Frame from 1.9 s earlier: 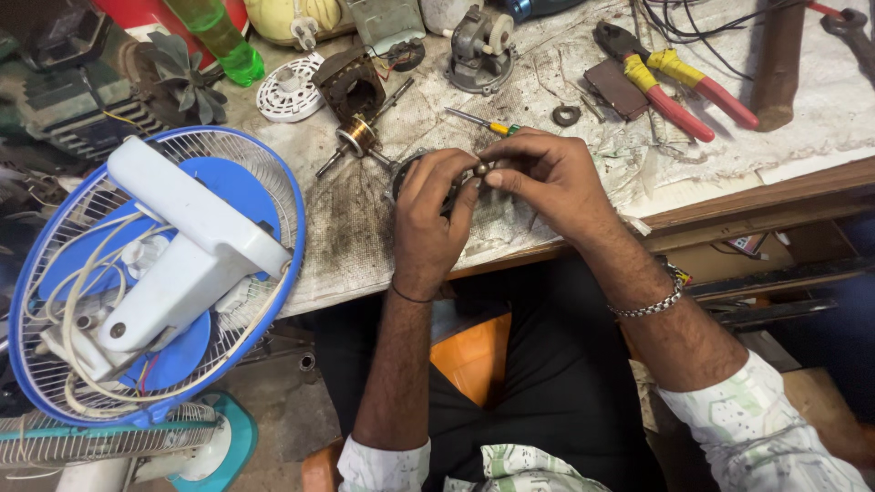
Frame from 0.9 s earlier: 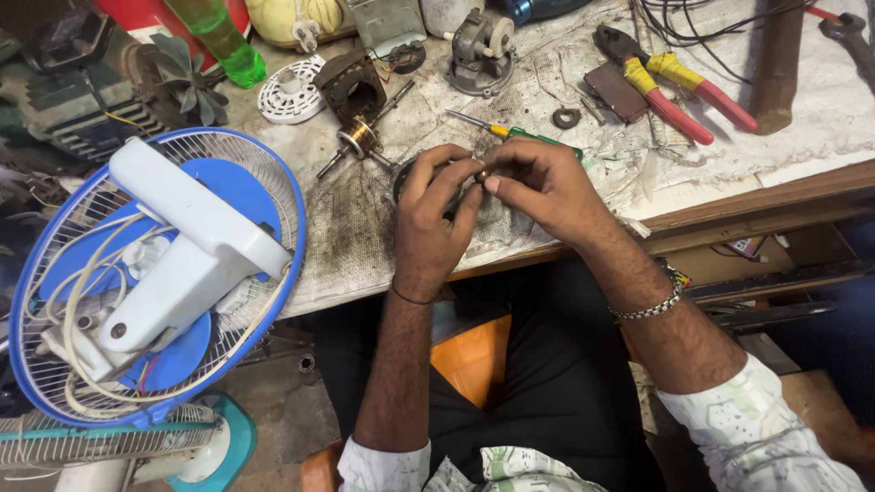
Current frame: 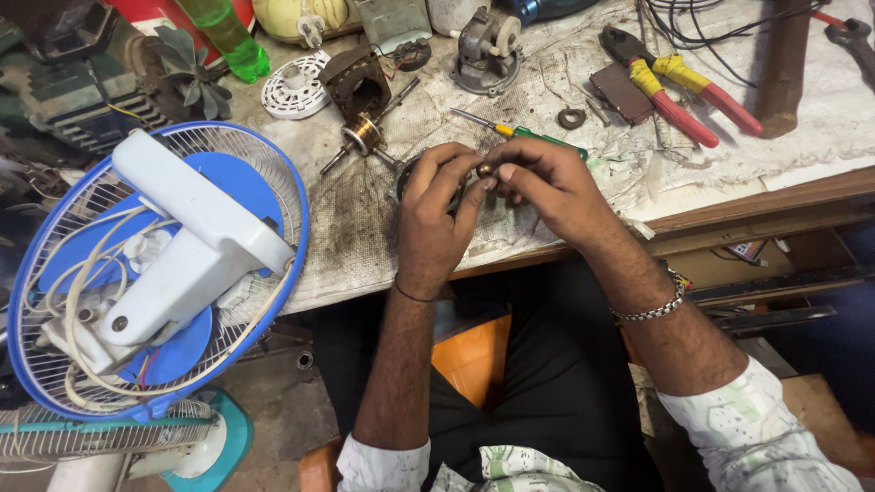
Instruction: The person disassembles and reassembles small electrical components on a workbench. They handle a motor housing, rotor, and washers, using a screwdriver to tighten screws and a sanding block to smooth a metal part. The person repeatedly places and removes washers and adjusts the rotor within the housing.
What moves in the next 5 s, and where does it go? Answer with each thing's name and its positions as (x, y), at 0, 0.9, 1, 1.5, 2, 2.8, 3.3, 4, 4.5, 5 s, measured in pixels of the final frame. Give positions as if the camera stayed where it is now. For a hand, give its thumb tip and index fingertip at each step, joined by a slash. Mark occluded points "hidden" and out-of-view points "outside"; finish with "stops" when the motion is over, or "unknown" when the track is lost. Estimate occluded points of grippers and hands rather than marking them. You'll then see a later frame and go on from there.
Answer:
small metal bushing: (484, 169) (462, 174) (458, 177) (507, 200) (535, 173) (541, 181) (544, 185) (581, 210) (758, 139) outside
reddish-brown sanding block: (622, 93) (622, 93) (622, 93) (622, 93) (622, 93) (622, 93) (622, 93) (679, 99) (753, 79) (779, 71)
left hand: (491, 183)/(480, 158) (463, 180)/(461, 167) (451, 182)/(452, 169) (507, 210)/(503, 193) (545, 185)/(530, 172) (558, 195)/(539, 189) (559, 198)/(531, 193) (594, 207)/(593, 176) (757, 160)/(756, 134) outside
right hand: (503, 173)/(489, 166) (474, 184)/(469, 163) (465, 186)/(460, 165) (517, 211)/(510, 187) (553, 176)/(535, 160) (556, 178)/(537, 169) (558, 181)/(540, 176) (708, 127)/(728, 83) outside outside

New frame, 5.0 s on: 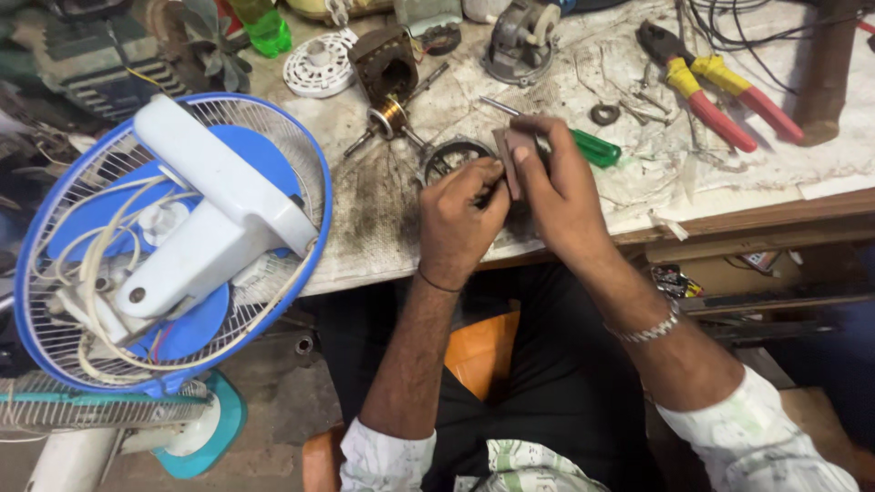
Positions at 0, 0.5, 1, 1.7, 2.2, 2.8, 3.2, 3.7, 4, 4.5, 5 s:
small metal bushing: (499, 168) (668, 90) outside outside outside hidden hidden hidden hidden hidden hidden
reddish-brown sanding block: (517, 159) (745, 54) outside hidden hidden hidden hidden hidden hidden hidden hidden
left hand: (504, 181)/(496, 168) (666, 100)/(655, 86) outside outside outside unknown
right hand: (521, 149)/(516, 123) (731, 46)/(717, 8) outside outside unknown

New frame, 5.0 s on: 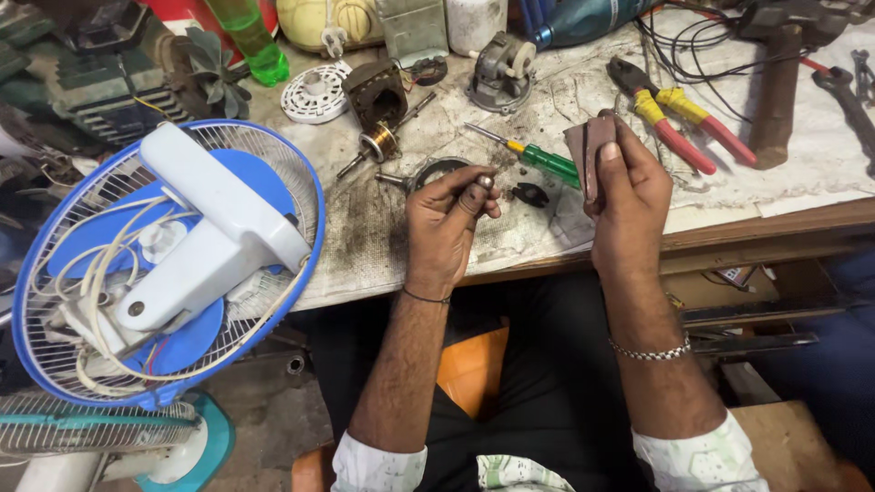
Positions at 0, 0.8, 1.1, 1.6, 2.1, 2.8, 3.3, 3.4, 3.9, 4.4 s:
small metal bushing: (485, 182) (500, 180) (497, 176) (493, 172) (488, 166) (480, 161) (475, 174) (476, 171) (466, 172) (484, 161)
reddish-brown sanding block: (592, 159) (590, 145) (582, 142) (573, 142) (571, 141) (535, 125) (546, 151) stops
left hand: (483, 191)/(489, 171) (493, 187)/(506, 163) (491, 183)/(503, 163) (489, 184)/(494, 161) (486, 180)/(490, 159) (479, 172)/(481, 146) (473, 185)/(475, 162) (471, 184)/(473, 161) (456, 184)/(474, 157) (475, 172)/(494, 143)
right hand: (607, 147)/(601, 118) (600, 145)/(609, 111) (594, 145)/(605, 111) (586, 146)/(599, 112) (583, 147)/(597, 111) (532, 163)/(558, 109) (632, 170)/(652, 150) (813, 212)/(808, 206) (657, 220)/(648, 202) (684, 217)/(671, 207)

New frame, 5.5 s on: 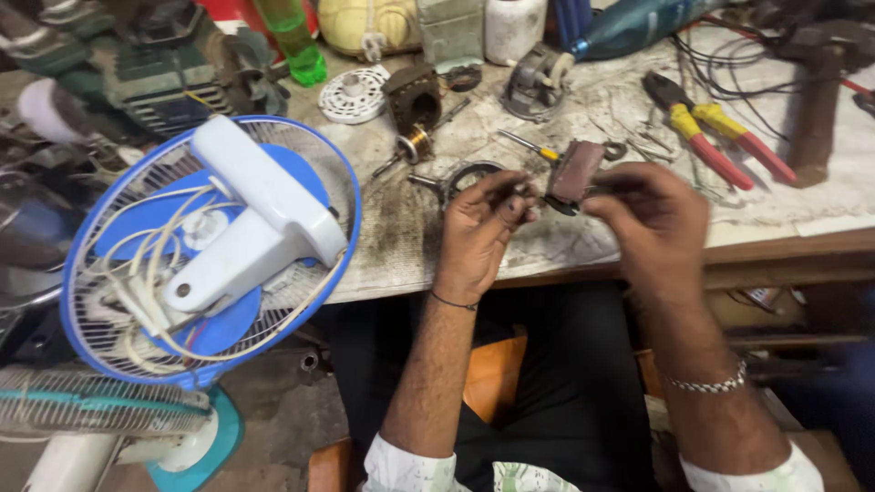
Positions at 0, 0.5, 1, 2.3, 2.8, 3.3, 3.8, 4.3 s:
small metal bushing: (521, 189) (536, 186) (549, 186) stops
left hand: (521, 204)/(522, 175) (535, 205)/(533, 172) (548, 204)/(542, 177) (550, 207)/(543, 180) (546, 203)/(548, 178) (547, 208)/(541, 171) stops
right hand: (594, 207)/(606, 187) (547, 190)/(547, 163) (568, 195)/(560, 169) (571, 195)/(565, 172) (572, 195)/(567, 169) (577, 192)/(568, 172) (563, 200)/(563, 179) (565, 205)/(561, 170)

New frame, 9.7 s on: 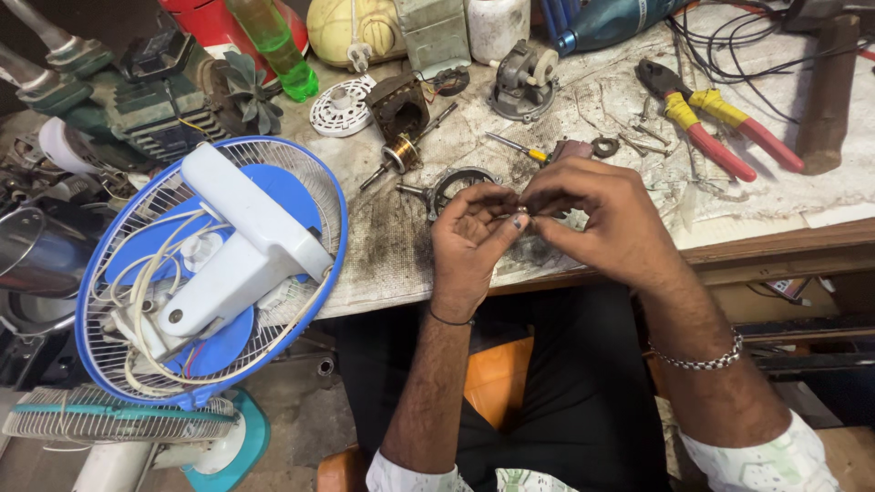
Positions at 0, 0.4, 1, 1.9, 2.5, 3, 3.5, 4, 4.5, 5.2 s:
right hand: (539, 221)/(528, 196) (539, 223)/(526, 195) (535, 217)/(526, 187) (534, 220)/(527, 188) (543, 215)/(536, 190) (538, 218)/(531, 192) (540, 214)/(531, 189) (541, 215)/(532, 189) (539, 213)/(532, 188) (553, 202)/(548, 182)

